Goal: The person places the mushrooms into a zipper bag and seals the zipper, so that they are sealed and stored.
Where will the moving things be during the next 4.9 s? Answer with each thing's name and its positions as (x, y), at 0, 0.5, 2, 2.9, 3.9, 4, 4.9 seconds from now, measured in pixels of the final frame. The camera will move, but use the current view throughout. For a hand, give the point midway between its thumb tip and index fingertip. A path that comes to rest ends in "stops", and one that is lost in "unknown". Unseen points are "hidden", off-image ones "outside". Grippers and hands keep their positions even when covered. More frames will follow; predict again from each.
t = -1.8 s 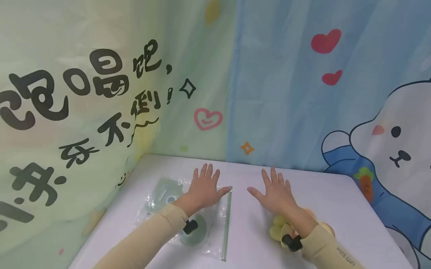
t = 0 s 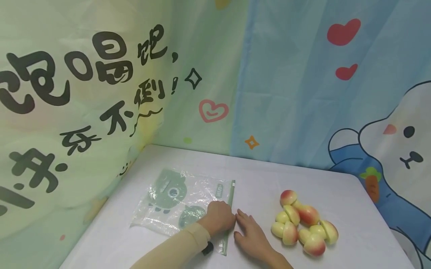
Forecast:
yellow and red toy mushroom: (285, 232) (285, 232) (285, 232) (285, 232) (270, 233) (268, 233) (231, 210)
left hand: (232, 215) (229, 212) (215, 193) (217, 194) (218, 194) (218, 194) (221, 198)
right hand: (240, 220) (236, 221) (233, 226) (282, 218) (270, 227) (268, 227) (235, 205)

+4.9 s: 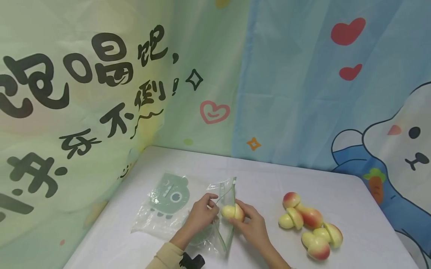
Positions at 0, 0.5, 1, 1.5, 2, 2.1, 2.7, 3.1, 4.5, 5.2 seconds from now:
yellow and red toy mushroom: (233, 213) (229, 215) (227, 212) stops
yellow and red toy mushroom: (292, 219) (292, 219) (292, 219) (292, 219) (292, 219) (292, 219) (284, 223) (281, 222) (243, 214) (231, 213)
left hand: (223, 201) (226, 199) (223, 195) (224, 195) (224, 194) (224, 194) (226, 194) (226, 195) (230, 200) (232, 199)
right hand: (237, 208) (232, 211) (231, 208) (237, 207) (278, 202) (284, 205) (289, 218) (286, 217) (247, 210) (232, 208)

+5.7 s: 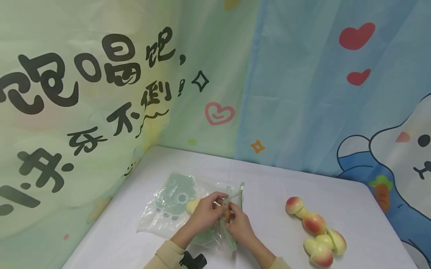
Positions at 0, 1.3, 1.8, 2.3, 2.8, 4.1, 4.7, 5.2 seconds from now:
yellow and red toy mushroom: (227, 214) (215, 208) (215, 208) (215, 208) (215, 208) (215, 208) (215, 208) hidden
yellow and red toy mushroom: (319, 253) (319, 253) (319, 253) (319, 253) (314, 252) (288, 229) (253, 216) (232, 212)
left hand: (232, 199) (229, 197) (227, 197) (227, 197) (228, 198) (223, 192) (225, 195) (229, 197)
right hand: (227, 210) (263, 214) (291, 226) (315, 233) (315, 244) (291, 223) (258, 211) (238, 209)

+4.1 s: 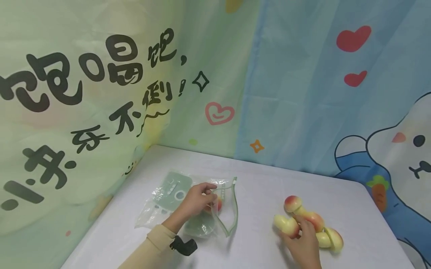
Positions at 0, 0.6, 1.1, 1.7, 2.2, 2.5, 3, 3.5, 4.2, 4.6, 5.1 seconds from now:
yellow and red toy mushroom: (286, 226) (252, 213) (232, 209) (228, 211) stops
left hand: (223, 190) (225, 193) (228, 196) (230, 197) (228, 196) (227, 196) (226, 195) (225, 194) stops
right hand: (289, 221) (257, 209) (238, 207) (231, 208) (231, 211) (243, 212) (276, 208) (310, 211) (344, 225) (332, 230) (328, 231)

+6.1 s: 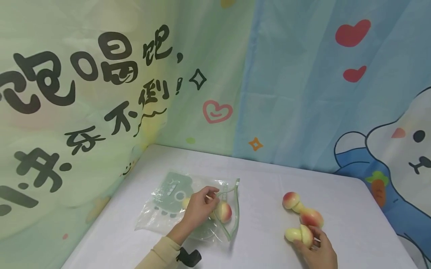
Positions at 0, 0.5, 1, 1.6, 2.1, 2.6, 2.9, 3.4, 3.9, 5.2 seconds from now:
yellow and red toy mushroom: (299, 236) (267, 228) (244, 221) (231, 216) stops
yellow and red toy mushroom: (311, 217) (311, 217) (311, 217) (311, 217) (311, 217) (311, 217) (311, 217) (311, 217) (310, 217) (295, 229)
right hand: (304, 229) (273, 222) (251, 217) (238, 213) (232, 211) (234, 212) (249, 217) (283, 209) (309, 208) (296, 222)

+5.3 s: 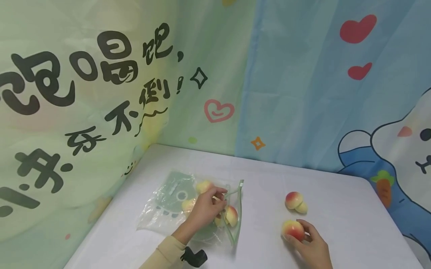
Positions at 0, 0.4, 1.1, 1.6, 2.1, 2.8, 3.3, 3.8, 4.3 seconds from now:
yellow and red toy mushroom: (293, 230) (273, 227) (246, 220) (235, 219) (229, 217) stops
right hand: (294, 223) (274, 221) (250, 217) (238, 216) (229, 212) (249, 211) (285, 200) (301, 198) (298, 195)

